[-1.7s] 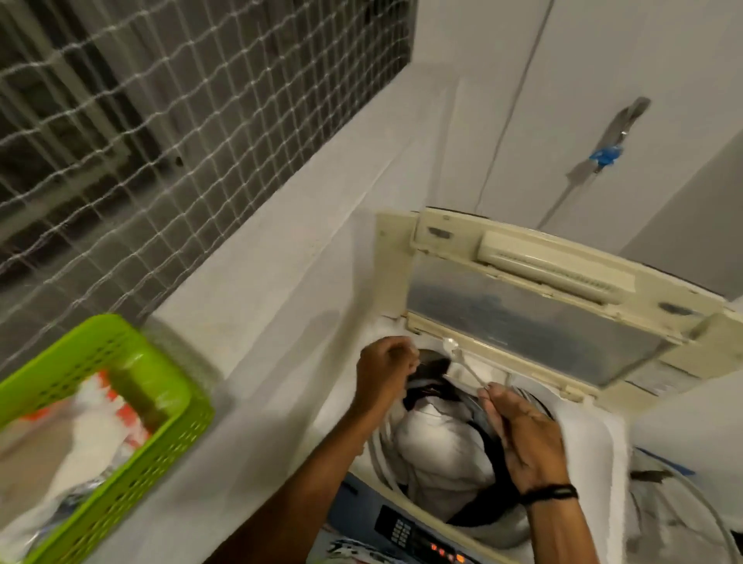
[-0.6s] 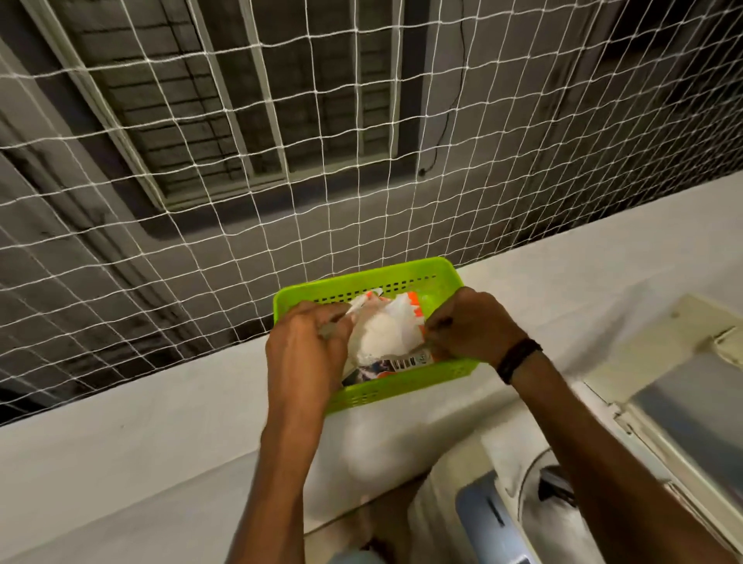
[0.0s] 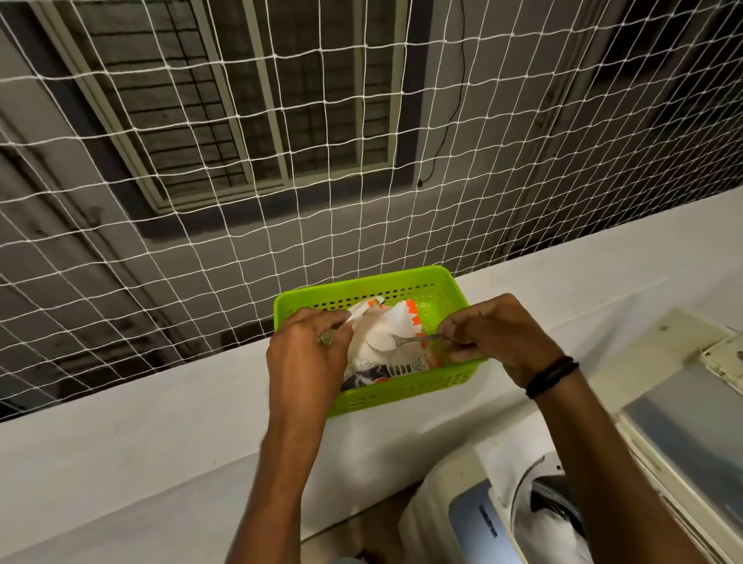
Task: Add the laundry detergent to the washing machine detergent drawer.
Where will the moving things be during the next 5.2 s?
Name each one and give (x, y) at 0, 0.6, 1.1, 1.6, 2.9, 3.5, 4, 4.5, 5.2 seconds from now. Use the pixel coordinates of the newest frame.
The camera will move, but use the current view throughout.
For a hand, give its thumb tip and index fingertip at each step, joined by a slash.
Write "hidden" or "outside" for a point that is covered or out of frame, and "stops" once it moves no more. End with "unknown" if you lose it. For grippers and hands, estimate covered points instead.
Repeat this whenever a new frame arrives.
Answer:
metal spoon: (409, 340) (493, 336) (705, 457) (729, 562) (717, 557) (702, 561) (716, 560) (682, 487) (391, 332)
left hand: (351, 320)/(350, 311) (420, 306)/(426, 302) (635, 412)/(639, 411) (641, 506)/(644, 511) (638, 518)/(645, 523) (640, 520)/(648, 527) (638, 516)/(648, 521) (601, 441)/(608, 444) (430, 425)/(440, 423)
right hand: (450, 333)/(447, 341) (549, 348)/(545, 350) outside outside outside outside outside (710, 504)/(697, 492) (422, 321)/(412, 329)

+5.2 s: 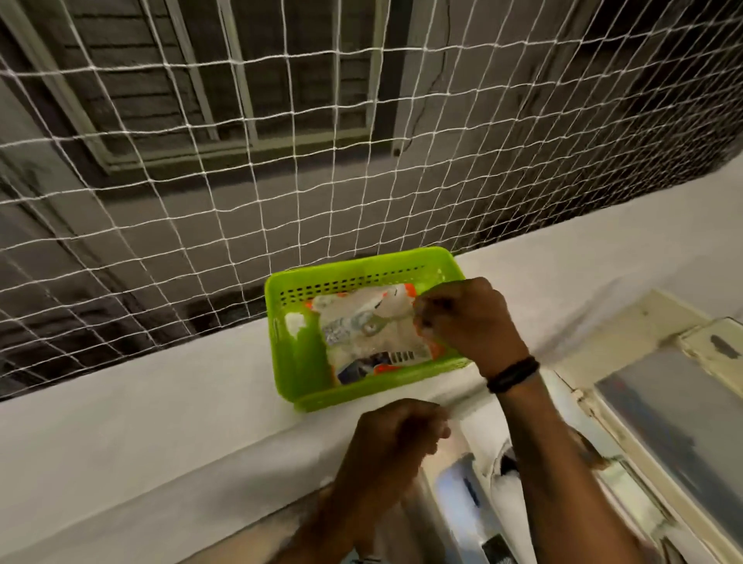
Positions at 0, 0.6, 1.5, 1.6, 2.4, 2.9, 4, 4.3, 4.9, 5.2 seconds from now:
metal spoon: (395, 319) (382, 332) (419, 323) (425, 323) (642, 432) (693, 536) (681, 529) (651, 458) (433, 333) (395, 325)
white and orange detergent packet: (369, 331) (369, 331) (374, 326) (374, 328) (387, 325) stops
left hand: (440, 417)/(449, 415) (337, 355)/(332, 324) (339, 348)/(334, 321) (342, 345)/(339, 321) (563, 410)/(575, 403) (607, 492)/(609, 496) (629, 472)/(639, 480) (641, 415)/(651, 425) (395, 314)/(407, 308) (354, 308)/(363, 302)
right hand: (428, 307)/(417, 316) (420, 323)/(408, 329) (464, 315)/(457, 321) (472, 317)/(464, 319) (711, 476)/(706, 469) outside outside/(701, 561) (686, 507)/(678, 495) (479, 332)/(472, 338) (416, 301)/(426, 308)

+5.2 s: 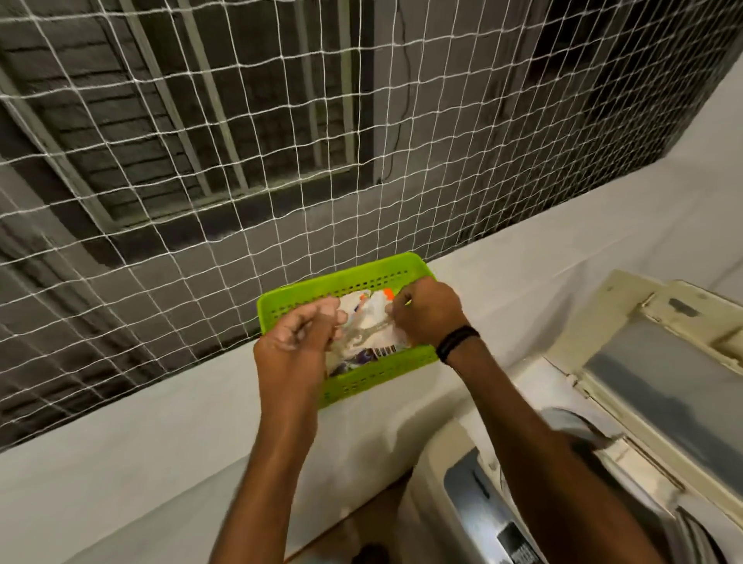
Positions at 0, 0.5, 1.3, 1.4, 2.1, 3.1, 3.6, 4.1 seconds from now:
metal spoon: (377, 326) (400, 327) (400, 327) (400, 327) hidden hidden hidden hidden
left hand: (330, 307)/(337, 301) (373, 302)/(381, 298) (611, 504)/(613, 513) (623, 506)/(623, 513) (639, 467)/(631, 473) (640, 458)/(631, 457) (642, 455)/(629, 453) (635, 456)/(641, 453)
right hand: (393, 302)/(403, 307) (430, 298)/(435, 315) (651, 547)/(641, 543) (663, 537)/(644, 536) (662, 499)/(672, 513) (663, 485)/(670, 493) (661, 486)/(671, 497) (662, 483)/(664, 488)

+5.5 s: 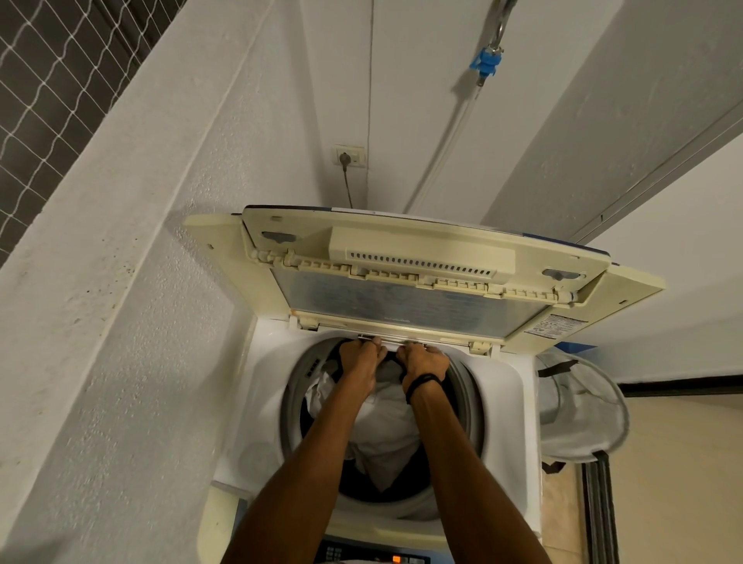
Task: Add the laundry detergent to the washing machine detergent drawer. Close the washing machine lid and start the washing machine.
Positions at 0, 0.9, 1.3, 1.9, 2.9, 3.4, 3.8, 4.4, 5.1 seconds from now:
white detergent drawer: (391, 343) (392, 343) (393, 346) (394, 421) hidden hidden hidden hidden hidden
folding washing machine lid: (412, 291) (412, 291) (412, 291) (413, 297) (382, 411) stops
left hand: (380, 346)/(379, 344) (378, 345)/(383, 349) (365, 337)/(370, 351) (394, 230)/(370, 211) (353, 545)/(335, 524) outside/(327, 541) outside/(309, 560) outside/(305, 555) outside/(305, 563)
right hand: (399, 347)/(407, 346) (403, 351)/(406, 349) (424, 345)/(420, 356) (457, 238)/(477, 221) (379, 544)/(396, 534) outside outside outside outside

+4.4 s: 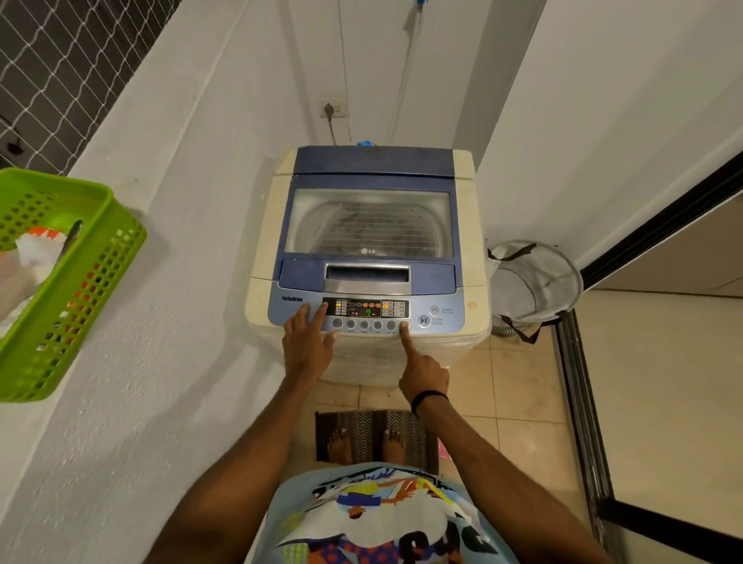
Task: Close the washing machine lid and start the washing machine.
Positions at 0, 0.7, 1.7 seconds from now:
left hand: (334, 337)/(322, 307) (329, 346)/(322, 311) (332, 353)/(323, 312)
right hand: (415, 376)/(407, 321) (421, 371)/(429, 315) (419, 375)/(427, 319)

